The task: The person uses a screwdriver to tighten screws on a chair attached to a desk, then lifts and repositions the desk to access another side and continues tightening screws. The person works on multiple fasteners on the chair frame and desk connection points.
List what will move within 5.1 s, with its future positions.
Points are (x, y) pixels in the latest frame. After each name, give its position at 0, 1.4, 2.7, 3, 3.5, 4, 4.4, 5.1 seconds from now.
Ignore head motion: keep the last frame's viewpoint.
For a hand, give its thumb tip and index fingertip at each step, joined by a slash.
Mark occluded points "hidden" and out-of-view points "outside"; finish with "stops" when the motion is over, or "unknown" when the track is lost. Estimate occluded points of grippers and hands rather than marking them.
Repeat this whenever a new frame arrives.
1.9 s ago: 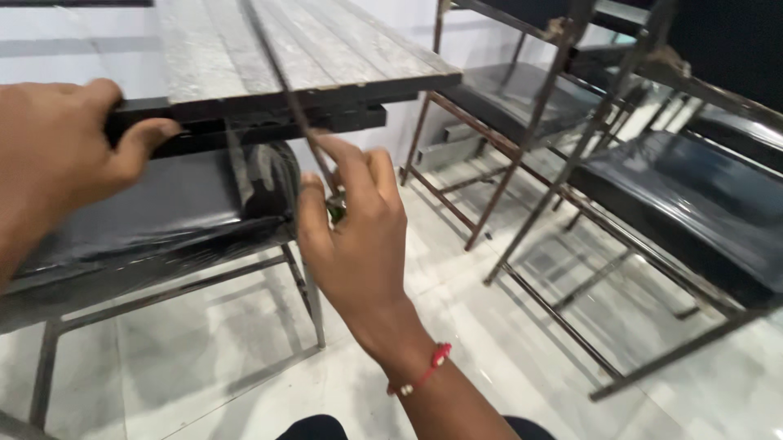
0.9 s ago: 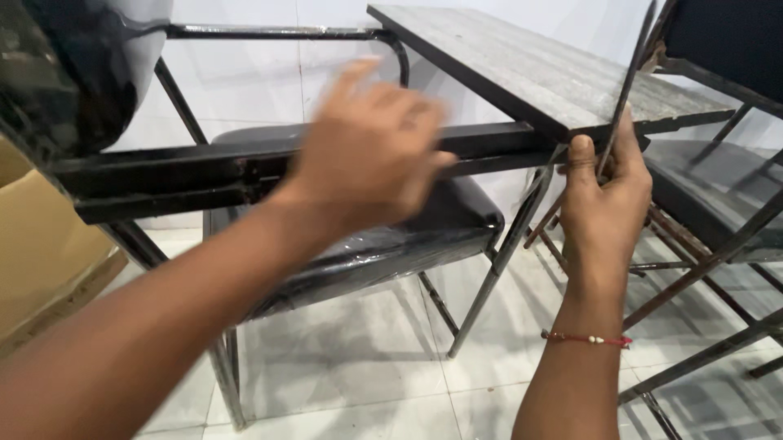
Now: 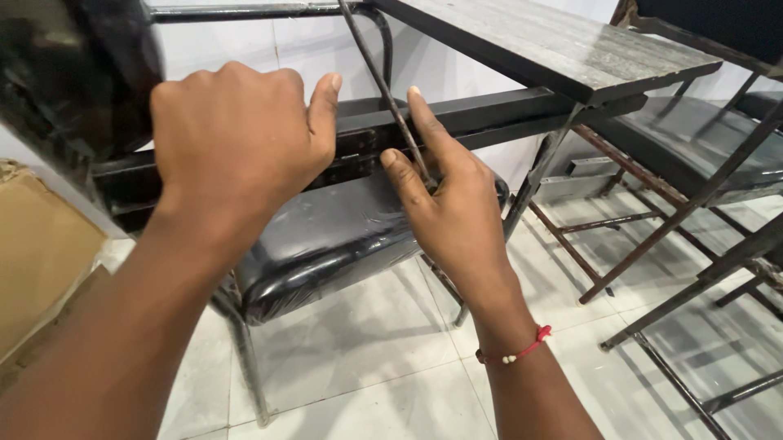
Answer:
green-handled screwdriver: (410, 141) (375, 283) (369, 313) (378, 310) (416, 307) (439, 311) (431, 313) (449, 299)
black chair with attached desk: (343, 226) (401, 213) stops
left hand: (327, 82)/(278, 122) (302, 189)/(227, 130) (260, 204)/(228, 159) (281, 213)/(238, 170) (349, 173)/(361, 205) (354, 177)/(362, 196) (353, 171)/(368, 186) (342, 164)/(358, 169)
right hand: (379, 155)/(414, 86) (371, 326)/(376, 262) (393, 336)/(366, 292) (410, 325)/(376, 290) (448, 307)/(400, 290) (469, 316)/(421, 300) (435, 380)/(428, 301) (479, 329)/(440, 292)

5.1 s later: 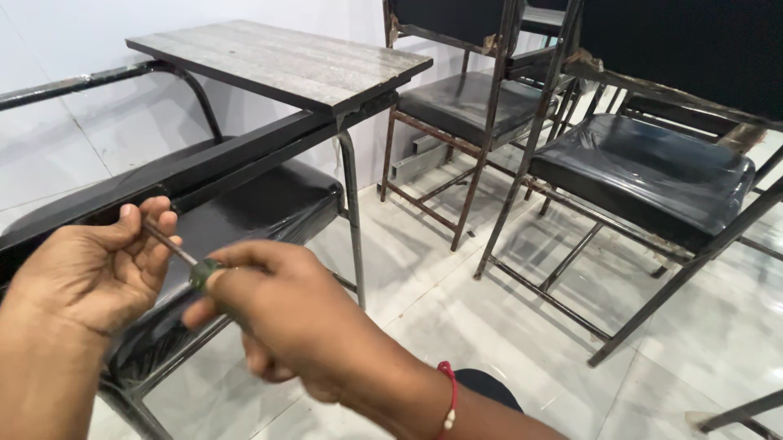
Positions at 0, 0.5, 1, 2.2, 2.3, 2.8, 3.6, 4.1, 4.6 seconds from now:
green-handled screwdriver: (199, 269) (197, 273) (191, 277) (196, 289) (197, 277) (185, 304) (187, 303) (163, 335) (201, 279)
left hand: (132, 206)/(152, 206) (128, 218)/(137, 208) (125, 215)/(138, 211) (118, 223)/(122, 207) (116, 223)/(122, 205) (126, 222)/(125, 206) (123, 219)/(115, 212) (141, 222)/(134, 206) (128, 213)/(154, 201)
right hand: (218, 278)/(203, 269) (227, 267)/(229, 256) (229, 334)/(219, 277) (211, 307)/(221, 321) (217, 311)/(225, 297) (194, 366)/(201, 329) (197, 357)/(192, 349) (183, 383)/(188, 369) (232, 325)/(225, 277)

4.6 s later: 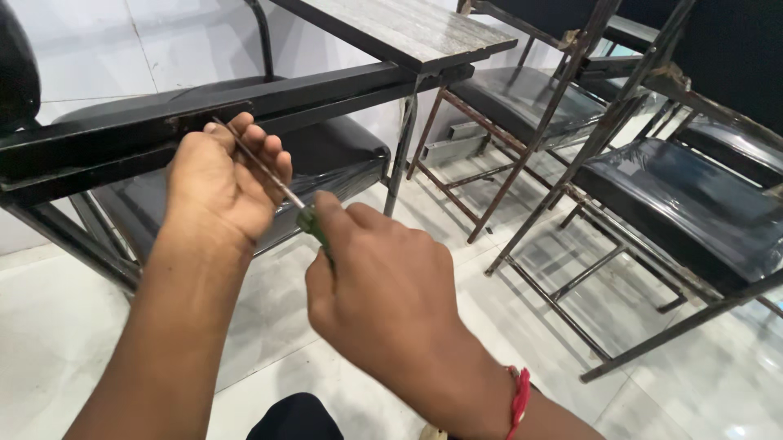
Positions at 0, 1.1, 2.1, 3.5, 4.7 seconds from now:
green-handled screwdriver: (302, 208) (306, 246) (320, 225) (343, 206) (327, 220)
left hand: (218, 127)/(246, 120) (230, 128)/(261, 137) (242, 115)/(269, 127) (223, 112)/(249, 128) (213, 124)/(238, 129)
right hand: (326, 260)/(321, 212) (319, 287)/(312, 228) (337, 253)/(314, 219) (359, 244)/(351, 207) (354, 244)/(321, 250)

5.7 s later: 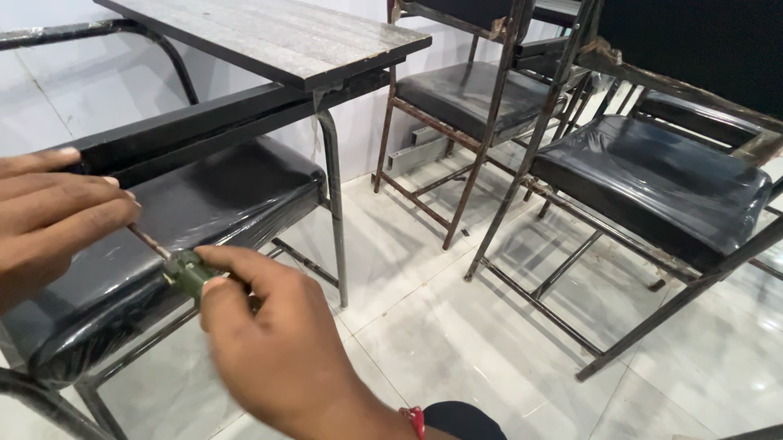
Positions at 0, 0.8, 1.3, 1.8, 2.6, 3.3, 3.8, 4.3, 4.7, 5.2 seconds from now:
green-handled screwdriver: (174, 262) (141, 270) (190, 236) (161, 274) (146, 284) (150, 279) (132, 276) (121, 299) (154, 286) (141, 292)
left hand: (89, 219)/(127, 206) (108, 221)/(96, 197) (126, 219)/(112, 201) unknown
right hand: (196, 283)/(187, 258) (162, 345)/(164, 298) (209, 265)/(226, 237) (161, 316)/(186, 302) (147, 320)/(183, 275) (175, 303)/(204, 308) (147, 318)/(173, 290) (152, 326)/(138, 323) (195, 289)/(124, 348) (173, 303)/(130, 300)

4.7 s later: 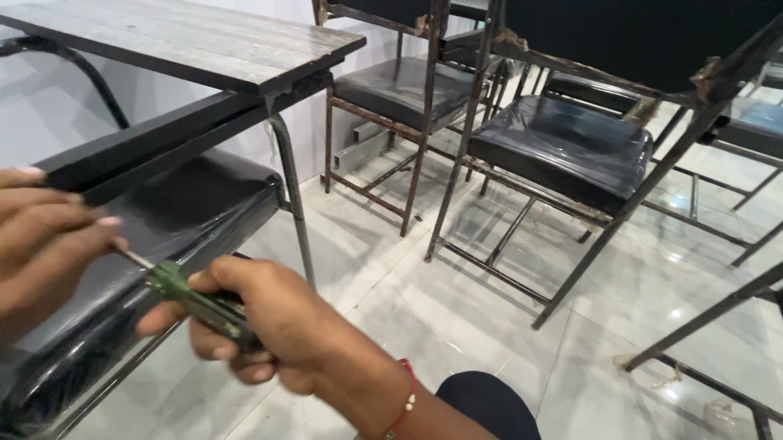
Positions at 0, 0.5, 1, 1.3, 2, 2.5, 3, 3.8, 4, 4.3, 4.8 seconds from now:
green-handled screwdriver: (159, 275) (144, 285) (142, 279) (100, 334) (95, 348) (102, 325) (92, 327) (84, 329) (73, 317) (101, 320) (73, 320)
left hand: (94, 252)/(99, 235) (100, 270)/(112, 244) (76, 274)/(50, 230) outside outside (32, 316)/(67, 282) (32, 331)/(67, 291) (11, 300)/(35, 286) (11, 288)/(21, 287) (26, 308)/(41, 286) (28, 290)/(33, 284)
right hand: (198, 273)/(142, 334) (180, 289)/(131, 297) (165, 321)/(149, 262) (118, 357)/(117, 332) (121, 382)/(113, 358) (113, 336)/(92, 337) (97, 356)/(94, 332) (99, 325)/(56, 349) (122, 320)/(50, 332) (114, 345)/(91, 311) (131, 307)/(50, 352)

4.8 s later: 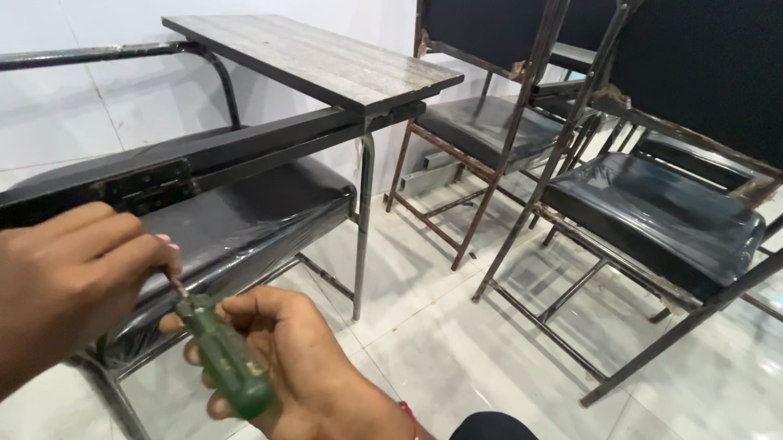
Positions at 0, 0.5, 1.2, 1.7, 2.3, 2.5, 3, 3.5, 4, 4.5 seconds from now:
green-handled screwdriver: (188, 301) (195, 310) (206, 308) (211, 298) (219, 307) (219, 299) (218, 318) (222, 306) (225, 307) (239, 308)
left hand: (156, 264)/(161, 260) (163, 279)/(167, 263) (190, 297)/(192, 265) (184, 276)/(193, 264) (209, 277)/(177, 283) (206, 277)/(177, 273) (197, 276)/(208, 258) (187, 279)/(205, 256) (191, 272)/(203, 253) (210, 269)/(225, 250)
right hand: (232, 300)/(166, 325) (194, 330)/(179, 328) (194, 337)/(165, 341) (224, 308)/(185, 325) (211, 336)/(213, 302) (246, 298)/(203, 302) (229, 344)/(215, 280) (240, 303)/(199, 311) (231, 337)/(220, 287) (242, 337)/(235, 285)

